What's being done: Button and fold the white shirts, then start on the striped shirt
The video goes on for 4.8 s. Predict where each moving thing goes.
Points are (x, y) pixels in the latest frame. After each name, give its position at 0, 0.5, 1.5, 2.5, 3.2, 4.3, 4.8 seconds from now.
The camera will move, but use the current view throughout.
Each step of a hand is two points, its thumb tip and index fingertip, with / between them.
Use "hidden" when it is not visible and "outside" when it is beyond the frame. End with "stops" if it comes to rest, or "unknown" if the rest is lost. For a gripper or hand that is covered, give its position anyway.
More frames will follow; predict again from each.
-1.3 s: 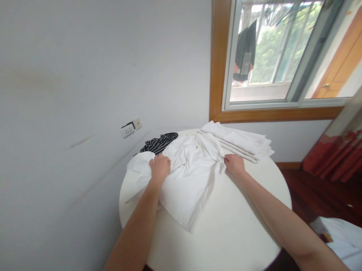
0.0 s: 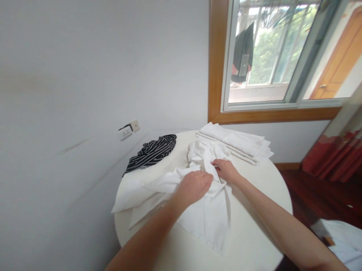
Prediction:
white button-up shirt: (203, 197) (202, 198) (208, 209) (209, 211) (210, 216) (212, 211) (211, 211)
left hand: (209, 181)/(211, 181) (200, 176)/(200, 172) (196, 175)/(204, 168) (179, 159)/(181, 159) (177, 153)/(174, 152) (180, 158)/(180, 158) (166, 149)/(168, 152)
right hand: (217, 168)/(212, 165) (224, 163)/(217, 161) (214, 173)/(205, 171) (223, 155)/(218, 155) (211, 169)/(207, 170) (224, 154)/(221, 152) (226, 155)/(224, 152)

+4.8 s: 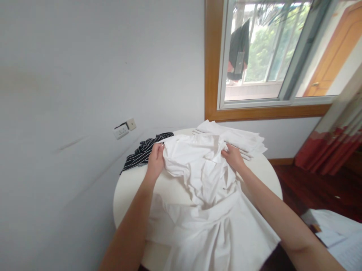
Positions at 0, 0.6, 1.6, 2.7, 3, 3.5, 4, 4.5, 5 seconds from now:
left hand: (164, 146)/(165, 149) (171, 155)/(173, 155) (177, 179)/(182, 162) (195, 168)/(185, 153) (194, 165)/(182, 148) (184, 164)/(173, 146) (180, 172)/(177, 168) (179, 163)/(179, 155) (184, 166)/(179, 168)
right hand: (222, 151)/(221, 148) (222, 152)/(223, 149) (224, 156)/(221, 153) (213, 167)/(209, 151) (213, 162)/(209, 149) (219, 158)/(213, 146) (230, 158)/(224, 150) (209, 169)/(209, 173) (210, 169)/(211, 174)

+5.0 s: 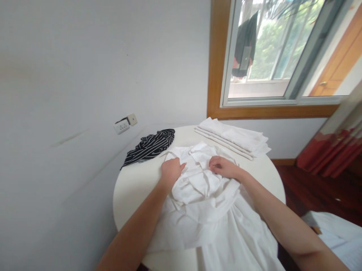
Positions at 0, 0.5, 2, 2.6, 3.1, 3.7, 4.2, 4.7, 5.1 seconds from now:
white button-up shirt: (206, 203) (206, 202) (207, 203) (208, 204) (210, 204) (214, 202) (213, 204) (211, 204) (211, 201)
left hand: (185, 164)/(179, 166) (189, 158)/(191, 157) (195, 167)/(198, 160) (196, 169)/(198, 164) (195, 168)/(198, 163) (194, 169)/(197, 163) (194, 169)/(197, 163) (194, 168)/(197, 163) (191, 172)/(189, 164)

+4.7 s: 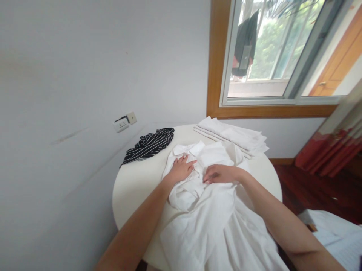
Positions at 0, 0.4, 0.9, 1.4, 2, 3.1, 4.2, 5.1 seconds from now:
white button-up shirt: (209, 202) (210, 199) (208, 201) (208, 201) (207, 202) (206, 202) (193, 197) (192, 199)
left hand: (193, 166)/(196, 161) (189, 170)/(188, 162) (189, 161)/(190, 161) (196, 172)/(198, 171) (175, 178)/(167, 176) (171, 172)/(165, 174) (139, 154)/(139, 157) (152, 154)/(146, 154)
right hand: (208, 184)/(203, 185) (205, 176)/(205, 181) (203, 170)/(198, 168) (203, 168)/(197, 162) (200, 169)/(194, 163) (197, 166)/(196, 164) (203, 167)/(197, 163) (203, 167)/(197, 164)

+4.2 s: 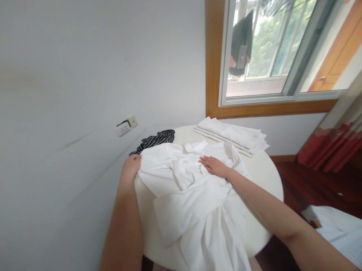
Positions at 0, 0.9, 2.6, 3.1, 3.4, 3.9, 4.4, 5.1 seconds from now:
left hand: (141, 157)/(142, 159) (154, 156)/(148, 157) (185, 148)/(184, 147) (185, 151)/(180, 146) (189, 155)/(190, 149) (189, 158)/(186, 153) (177, 147)/(177, 146) (178, 145)/(176, 148)

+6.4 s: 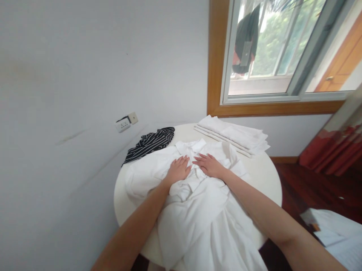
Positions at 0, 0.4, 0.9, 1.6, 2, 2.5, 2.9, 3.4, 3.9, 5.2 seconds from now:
left hand: (190, 167)/(190, 159) (189, 169)/(187, 162) (193, 167)/(196, 161) (194, 167)/(195, 161) (177, 164)/(177, 158) (171, 164)/(165, 157) (172, 154)/(172, 151) (175, 155)/(173, 150) (192, 162)/(194, 156) (195, 166)/(194, 159)
right hand: (201, 168)/(193, 163) (201, 167)/(193, 163) (202, 163)/(202, 157) (214, 161)/(215, 153) (200, 162)/(195, 157) (195, 171)/(191, 165) (194, 171)/(191, 165) (194, 171)/(191, 164) (201, 163)/(200, 158) (204, 163)/(206, 155)

